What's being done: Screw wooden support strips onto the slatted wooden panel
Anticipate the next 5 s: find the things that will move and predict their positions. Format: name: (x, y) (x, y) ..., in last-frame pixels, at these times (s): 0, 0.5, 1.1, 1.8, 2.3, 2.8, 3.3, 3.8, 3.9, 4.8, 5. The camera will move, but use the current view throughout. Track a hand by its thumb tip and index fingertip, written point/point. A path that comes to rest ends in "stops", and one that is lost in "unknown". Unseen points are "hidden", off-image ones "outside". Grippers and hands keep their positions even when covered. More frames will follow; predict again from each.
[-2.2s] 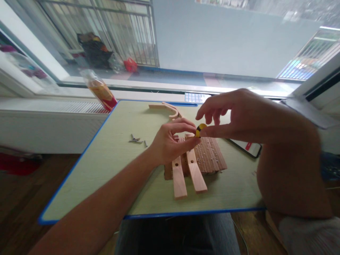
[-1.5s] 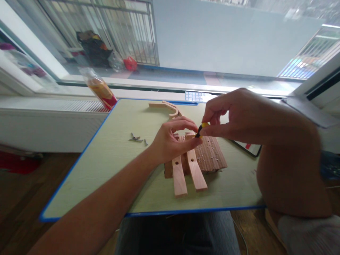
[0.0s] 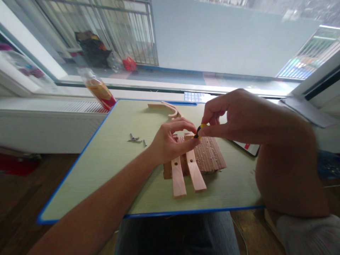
right hand: (202, 132)/(211, 133) (196, 131)/(215, 131) (208, 130)/(200, 132) (200, 131)/(213, 132) (199, 133)/(198, 129) (204, 130)/(203, 133) (202, 132)/(208, 134) (198, 132)/(204, 130) (200, 133)/(195, 129) (200, 132)/(212, 132) (197, 131)/(214, 131)

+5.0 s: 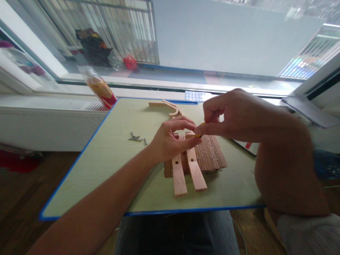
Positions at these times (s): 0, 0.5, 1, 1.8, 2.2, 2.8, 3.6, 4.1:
left hand: (203, 142)/(200, 134) (201, 143)/(203, 135) (203, 143)/(199, 133) (201, 142)/(203, 135) (203, 142)/(199, 134) (200, 138)/(197, 132) (198, 133)/(198, 134) (201, 144)/(198, 136)
right hand: (199, 130)/(215, 130) (207, 132)/(202, 133) (202, 132)/(212, 133) (205, 132)/(201, 132) (204, 131)/(213, 132) (198, 132)/(198, 126) (198, 131)/(211, 130) (192, 131)/(213, 132)

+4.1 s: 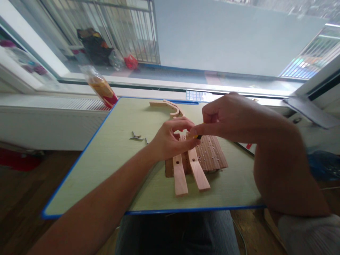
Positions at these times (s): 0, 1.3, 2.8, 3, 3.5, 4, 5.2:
yellow and black screwdriver: (198, 136) (199, 131) (200, 129) (200, 130) (199, 130) (196, 132) (201, 129)
right hand: (193, 131)/(214, 132) (198, 130)/(209, 129) (201, 134)/(207, 131) (199, 132)/(210, 130) (192, 131)/(204, 127) (187, 130)/(209, 129) (195, 137)/(197, 127)

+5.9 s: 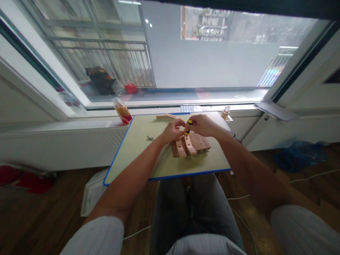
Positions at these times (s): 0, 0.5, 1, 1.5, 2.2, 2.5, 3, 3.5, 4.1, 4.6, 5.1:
yellow and black screwdriver: (189, 126) (210, 133) (210, 130) (204, 127) (202, 127) (201, 125) (198, 125) (196, 125) (194, 125) (191, 124) (191, 125)
left hand: (184, 131)/(186, 126) (155, 137)/(153, 135) (162, 135)/(162, 136) (187, 138)/(189, 138) (188, 142)/(191, 141) (188, 142)/(190, 141) (188, 141)/(190, 143) (188, 141)/(189, 143) (188, 142)/(188, 142) (187, 142)/(187, 144) (187, 143)/(185, 146)
right hand: (186, 125)/(187, 119) (210, 127)/(207, 127) (210, 127)/(210, 129) (202, 126)/(203, 127) (199, 126)/(200, 128) (197, 124)/(199, 127) (194, 126)/(196, 128) (191, 128)/(192, 129) (190, 127)/(193, 130) (187, 127)/(192, 129) (187, 129)/(192, 130)

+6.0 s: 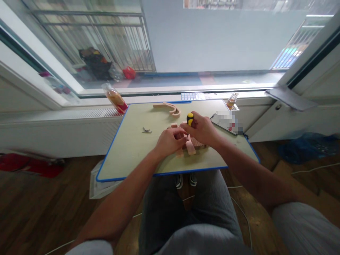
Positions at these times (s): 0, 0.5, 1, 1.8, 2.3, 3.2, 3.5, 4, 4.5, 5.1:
left hand: (186, 139)/(186, 138) (189, 134)/(189, 133) (188, 133)/(189, 134) (192, 133)/(188, 133) (191, 134)/(189, 135) (188, 138)/(184, 141) (188, 138)/(182, 142) (188, 139)/(186, 140) stops
right hand: (182, 126)/(192, 125) (180, 125)/(191, 124) (187, 119)/(181, 113) (185, 119)/(188, 121) (195, 118)/(191, 121) (192, 120)/(193, 123) (191, 122)/(194, 124) (188, 123)/(191, 124) (190, 129)/(193, 132) (188, 127)/(192, 131)

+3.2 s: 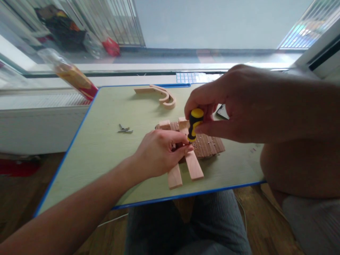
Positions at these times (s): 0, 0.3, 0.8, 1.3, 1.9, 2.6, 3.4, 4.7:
yellow and black screwdriver: (194, 124) (194, 126) (196, 126) (198, 130) (196, 128) (199, 122) (196, 126) (195, 127)
left hand: (190, 147)/(184, 153) (190, 147)/(180, 154) (190, 149)/(186, 151) (186, 150)/(184, 151) (186, 150)/(184, 151) (190, 145)/(191, 146) (189, 146)/(183, 154) (195, 147)/(189, 138)
right hand: (203, 123)/(204, 129) (200, 127)/(209, 131) (194, 128)/(201, 129) (197, 138)/(203, 144) (193, 135)/(199, 141) (189, 136)/(193, 133) (201, 126)/(204, 126) (200, 122)/(206, 122)

